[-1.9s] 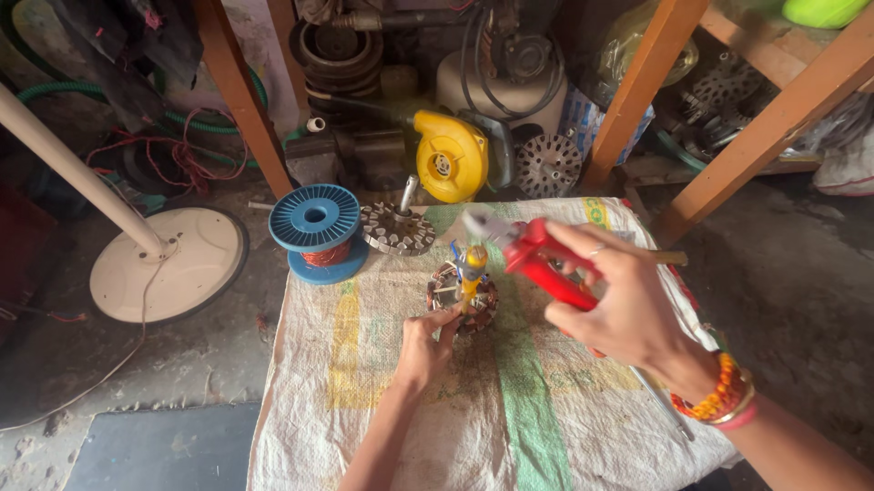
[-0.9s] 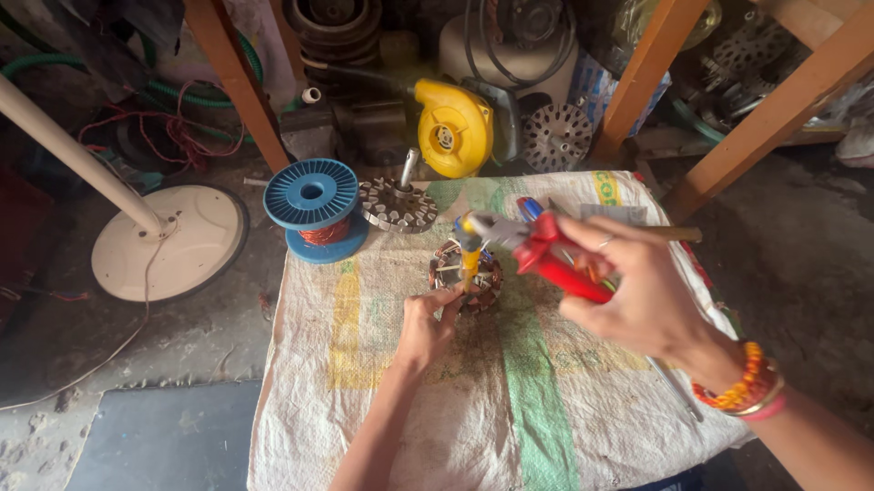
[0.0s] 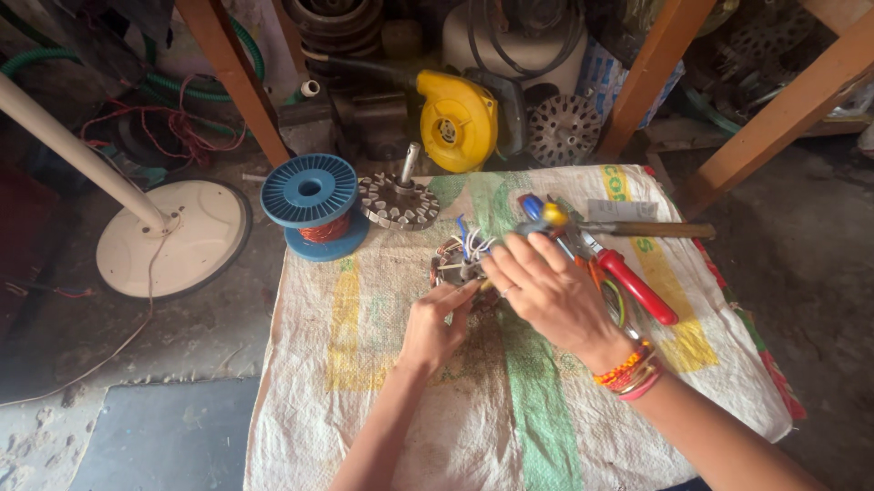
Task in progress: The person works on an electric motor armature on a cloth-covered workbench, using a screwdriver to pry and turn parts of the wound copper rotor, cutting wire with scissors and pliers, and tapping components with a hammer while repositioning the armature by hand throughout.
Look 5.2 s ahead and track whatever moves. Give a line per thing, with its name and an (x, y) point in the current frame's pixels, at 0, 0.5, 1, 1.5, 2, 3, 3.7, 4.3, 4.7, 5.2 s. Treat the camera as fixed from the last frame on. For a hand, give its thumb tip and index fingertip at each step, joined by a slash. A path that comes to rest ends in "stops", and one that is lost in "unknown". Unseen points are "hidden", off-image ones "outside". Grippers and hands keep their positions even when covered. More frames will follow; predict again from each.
red-handled cutting pliers: (623, 276) (623, 276) (588, 244) (582, 258) (577, 258) (563, 256) (488, 306) (500, 301) (493, 300) (486, 294)
yellow-handled screwdriver: (519, 245) (584, 274) (592, 239) stops
copper-wound armature with lead wires: (464, 270) (487, 268) (476, 235) (468, 240) (458, 240) (449, 242) (448, 246) stops
left hand: (460, 303)/(475, 284) (469, 316)/(477, 246) (483, 271)/(463, 219) (450, 264)/(453, 221) (456, 260)/(438, 222) (454, 255)/(430, 227) stops
right hand: (518, 269)/(483, 254) (586, 272)/(586, 255) (584, 273)/(590, 240) (581, 299)/(597, 257) (580, 289)/(600, 248) (582, 263)/(551, 251) (496, 322)/(493, 322) (508, 321)/(512, 326) (492, 321)/(494, 325) (489, 315)/(498, 319)

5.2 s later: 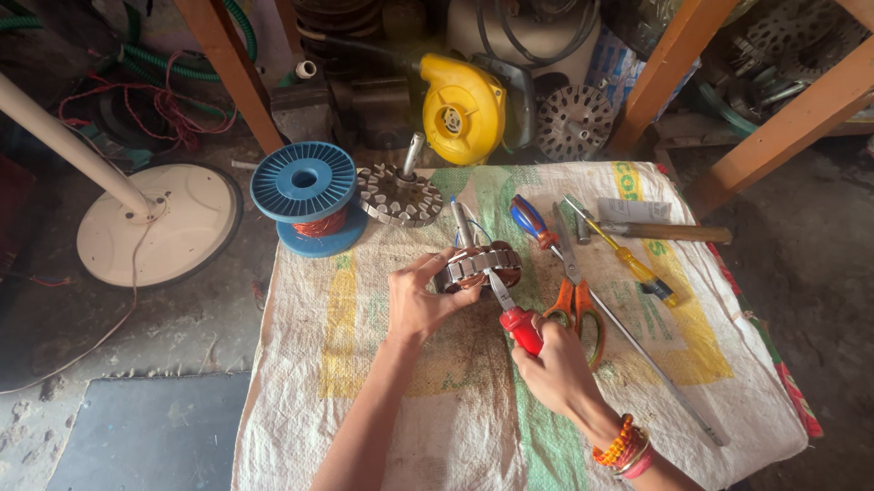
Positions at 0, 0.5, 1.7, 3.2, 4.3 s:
red-handled cutting pliers: (520, 327) (514, 319) (507, 332) (566, 329) (548, 328)
copper-wound armature with lead wires: (481, 267) (476, 261) (454, 246) (483, 248) (480, 261)
left hand: (479, 286)/(451, 247) (476, 278)/(445, 247) (445, 251)/(427, 239) (481, 277)/(463, 224) (480, 277)/(480, 238)
right hand: (519, 349)/(530, 354) (512, 341)/(519, 336) (509, 350)/(515, 339) (561, 344)/(538, 326) (544, 338)/(517, 325)

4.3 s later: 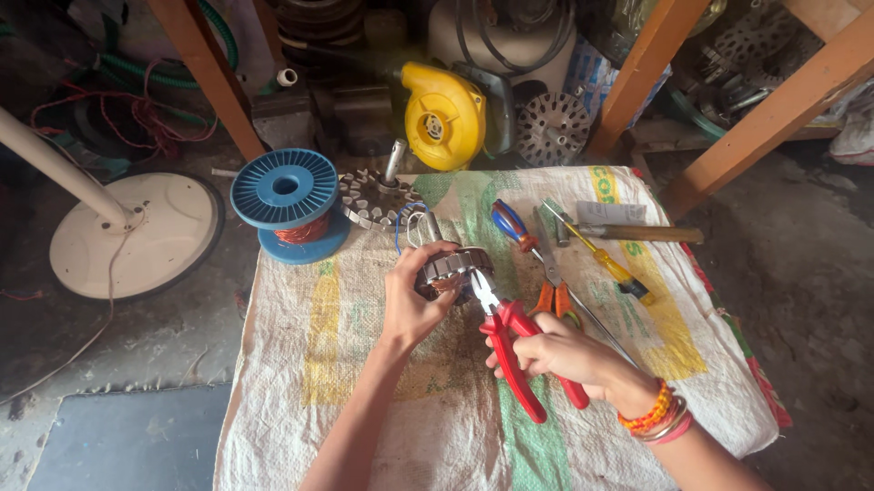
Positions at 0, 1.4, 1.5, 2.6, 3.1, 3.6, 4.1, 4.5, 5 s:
red-handled cutting pliers: (516, 337) (496, 343) (495, 342) (571, 336) (645, 308) (619, 311) stops
copper-wound armature with lead wires: (453, 271) (440, 281) (441, 281) (438, 281) (442, 287) (449, 294) (454, 277) (467, 275) (473, 276)
left hand: (453, 287)/(453, 249) (439, 297)/(440, 258) (438, 298)/(441, 257) (441, 297)/(433, 256) (448, 308)/(441, 268) (446, 323)/(450, 265) (440, 300)/(455, 268) (457, 306)/(465, 272) (461, 291)/(470, 272)
right hand: (514, 346)/(490, 333) (494, 363)/(493, 369) (492, 362)/(496, 369) (567, 363)/(555, 358) (637, 327)/(652, 324) (477, 336)/(481, 264) (484, 296)/(471, 265) (499, 310)/(485, 274) (499, 289)/(494, 280)

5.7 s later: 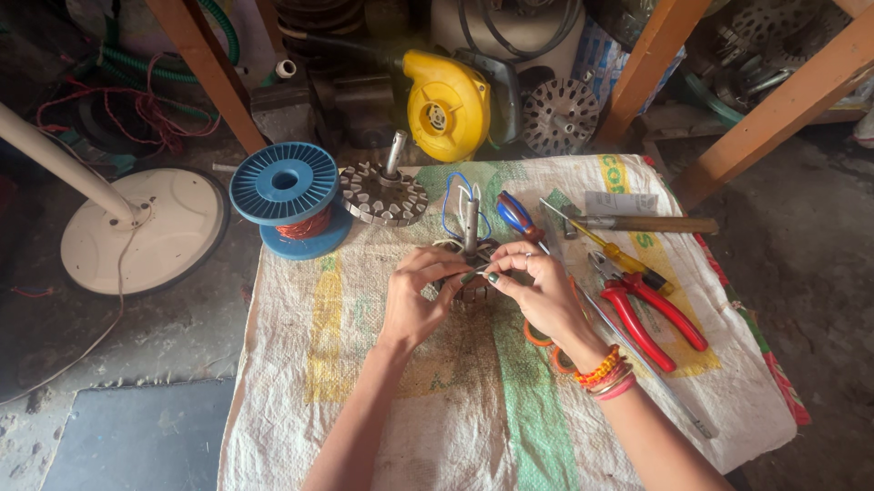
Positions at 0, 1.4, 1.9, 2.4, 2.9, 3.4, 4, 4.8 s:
yellow-handled screwdriver: (616, 252) (616, 252) (609, 256) (591, 262) (576, 233) (607, 283) (581, 324) (562, 362)
copper-wound armature with lead wires: (470, 270) (455, 271) (459, 280) (459, 281) (456, 282) (462, 267) stops
left hand: (459, 280)/(465, 266) (450, 274)/(449, 259) (458, 284)/(456, 268) (452, 287)/(452, 253) (449, 286)/(447, 249) (458, 273)/(457, 244) (459, 275)/(459, 256) (458, 277)/(458, 261)
right hand: (493, 282)/(488, 276) (587, 319)/(593, 305) (616, 265)/(620, 250) (611, 281)/(604, 242) (519, 247)/(515, 231) (549, 274)/(543, 270) (544, 305)/(539, 298) (522, 335)/(536, 343)

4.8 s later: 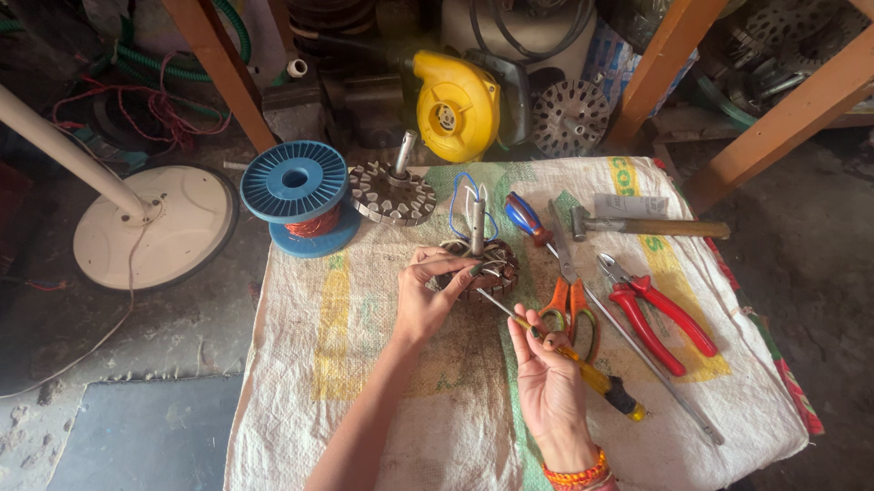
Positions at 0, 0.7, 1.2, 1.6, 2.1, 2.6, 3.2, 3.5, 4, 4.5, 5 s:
yellow-handled screwdriver: (576, 363) (558, 380) (581, 338) (586, 334) (576, 322) (627, 233) (484, 165) (446, 159) (452, 157) (573, 202) (545, 321)
copper-wound armature with lead wires: (478, 267) (478, 264) (475, 265) (477, 262) (475, 261) (466, 260) (453, 264) (456, 265) (452, 264) (461, 263) (461, 250)
left hand: (472, 275)/(472, 259) (475, 272)/(474, 257) (472, 274)/(471, 260) (474, 271)/(473, 257) (471, 270)/(470, 256) (461, 282)/(464, 258) (465, 290)/(460, 253) (468, 292)/(459, 259) (467, 294)/(456, 255) (456, 297)/(464, 255) (462, 272)/(438, 233)
right hand: (536, 335)/(551, 343) (530, 335)/(546, 350) (540, 308)/(546, 306) (541, 311)/(550, 305) (534, 305)/(548, 310) (549, 250)/(556, 244) (461, 224)/(461, 222) (449, 225)/(448, 214) (453, 218)/(449, 210) (526, 228)/(522, 222) (565, 295)/(544, 269)

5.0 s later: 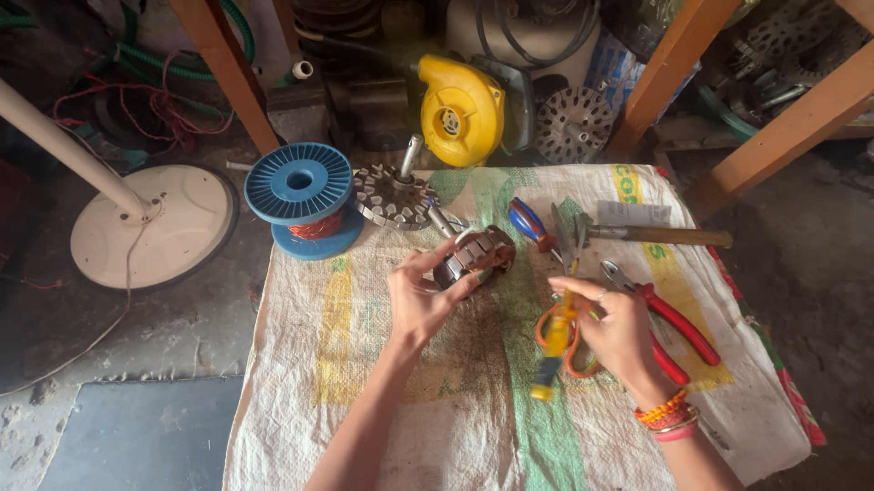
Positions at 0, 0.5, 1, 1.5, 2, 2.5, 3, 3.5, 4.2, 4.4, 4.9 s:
yellow-handled screwdriver: (559, 331) (548, 296) (585, 321) (568, 332) (555, 330) (588, 329) (616, 294) (616, 219) (588, 288) (567, 292) (599, 303)
copper-wound armature with lead wires: (474, 258) (469, 249) (469, 248) (469, 246) stops
left hand: (475, 280)/(451, 241) (475, 271)/(449, 223) (474, 269)/(449, 221) (476, 264)/(447, 222) (469, 264)/(441, 222) (473, 262)/(445, 222) (472, 261)/(444, 221) (473, 267)/(446, 223) (474, 263)/(447, 222) stops
right hand: (578, 305)/(558, 279) (540, 300)/(526, 274) (532, 298)/(521, 279) (523, 316)/(511, 286) (517, 310)/(502, 283) (537, 306)/(523, 278) (549, 277)/(532, 260) (537, 245)/(543, 252) (546, 275)/(532, 258) (540, 275)/(527, 260) (548, 283)/(533, 263)

